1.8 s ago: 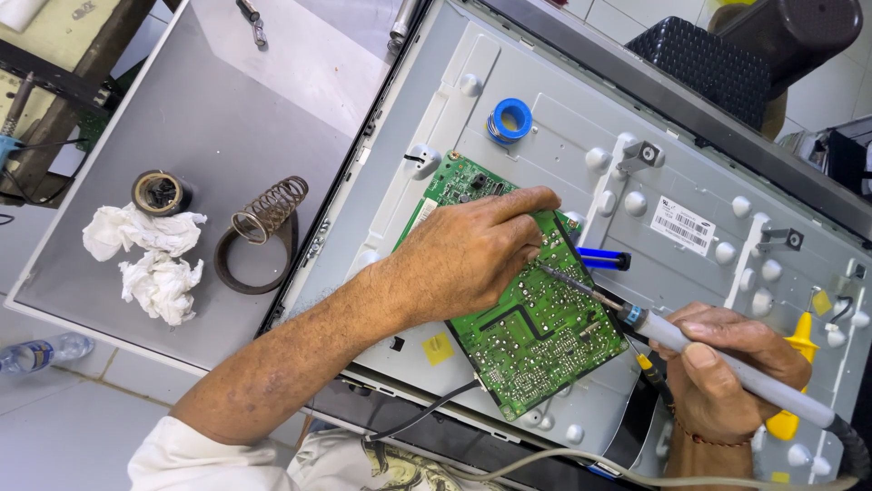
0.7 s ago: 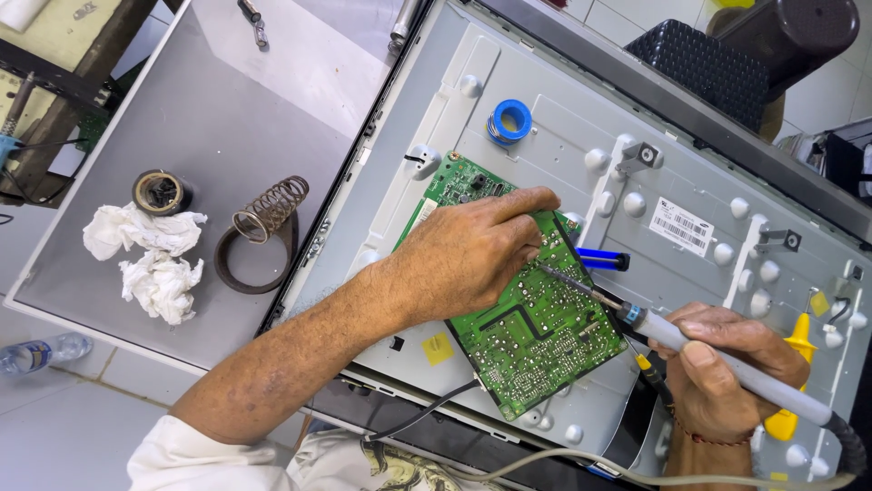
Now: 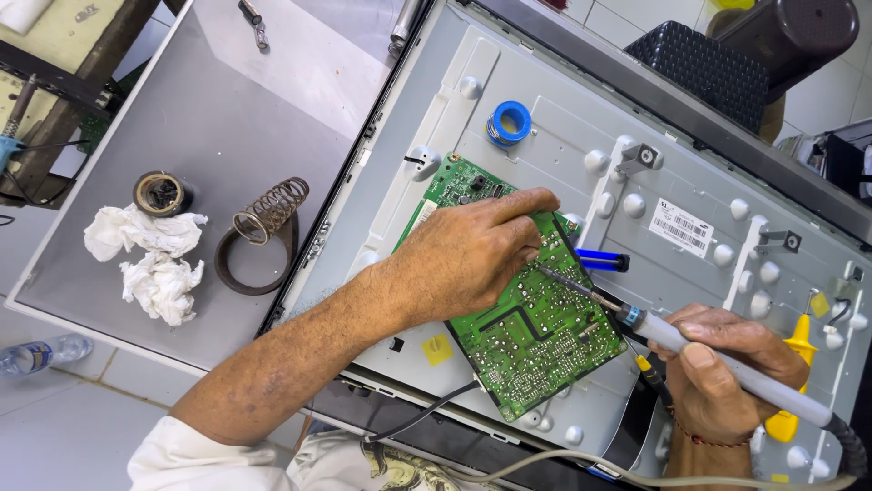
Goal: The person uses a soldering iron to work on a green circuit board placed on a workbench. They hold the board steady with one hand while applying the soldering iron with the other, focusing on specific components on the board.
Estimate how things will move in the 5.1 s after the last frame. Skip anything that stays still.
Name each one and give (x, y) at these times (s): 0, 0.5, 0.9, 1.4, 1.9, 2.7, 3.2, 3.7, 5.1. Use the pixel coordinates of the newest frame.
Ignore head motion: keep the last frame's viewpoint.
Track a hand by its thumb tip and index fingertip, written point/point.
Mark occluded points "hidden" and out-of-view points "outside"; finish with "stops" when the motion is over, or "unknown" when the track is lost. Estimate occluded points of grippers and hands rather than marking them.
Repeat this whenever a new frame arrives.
right hand: (692, 350)/(703, 337) (693, 350)/(704, 335) (693, 350)/(707, 335) (692, 348)/(705, 335) (691, 347)/(703, 332) (689, 343)/(689, 325) (689, 342)/(690, 324) (687, 341)/(688, 321) (688, 340)/(684, 319)

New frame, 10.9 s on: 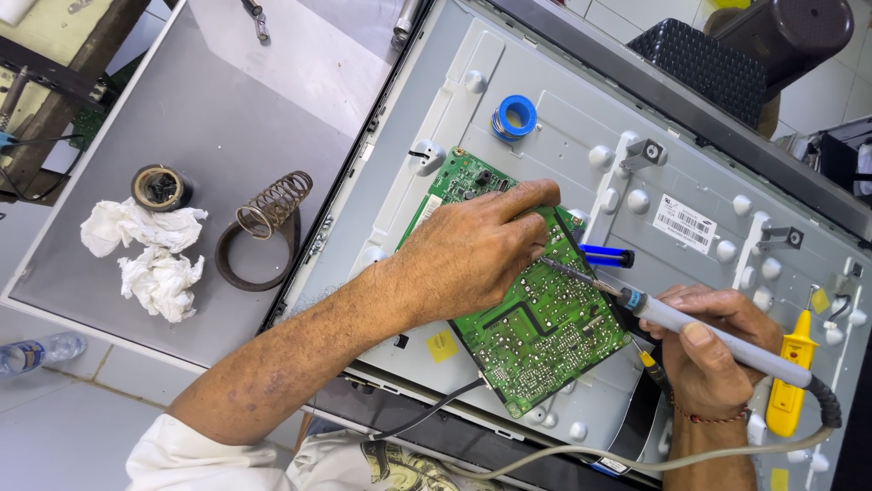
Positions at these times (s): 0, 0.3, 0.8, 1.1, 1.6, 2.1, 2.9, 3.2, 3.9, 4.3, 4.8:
left hand: (533, 246)/(525, 247) (532, 245)/(525, 245) (532, 246)/(524, 245) (533, 246)/(524, 245) (535, 246)/(524, 244) (532, 244)/(522, 245) (534, 248)/(525, 245) (536, 241)/(528, 237) (537, 216)/(527, 212) (535, 227)/(522, 225) (534, 235)/(524, 225)
right hand: (688, 329)/(678, 307) (686, 327)/(678, 306) (688, 328)/(676, 306) (687, 328)/(677, 304) (685, 326)/(675, 305) (685, 326)/(675, 305) (677, 326)/(668, 302) (682, 332)/(676, 302) (686, 334)/(679, 308) (694, 336)/(687, 307) (700, 348)/(693, 317)

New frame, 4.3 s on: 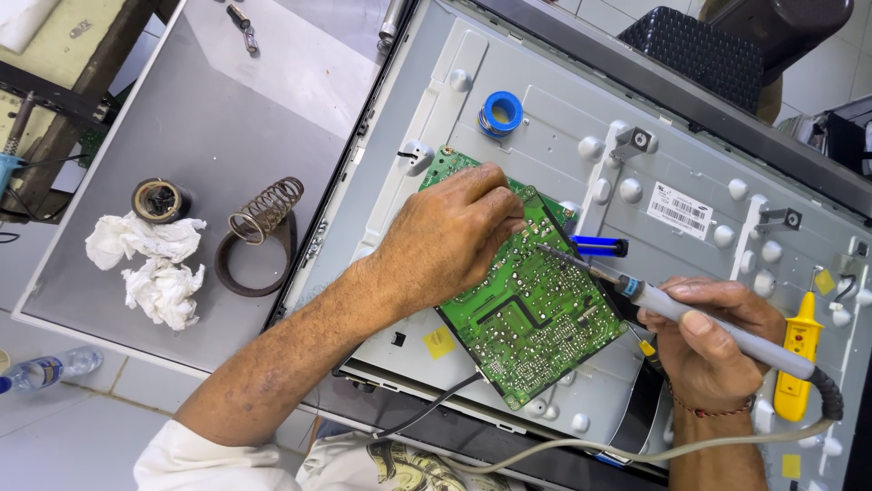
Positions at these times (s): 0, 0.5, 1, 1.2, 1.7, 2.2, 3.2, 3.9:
left hand: (520, 219)/(508, 218) (520, 228)/(510, 218) (522, 235)/(517, 231) (524, 235)/(514, 235) (528, 240)/(518, 236) (525, 239)/(518, 236) stops

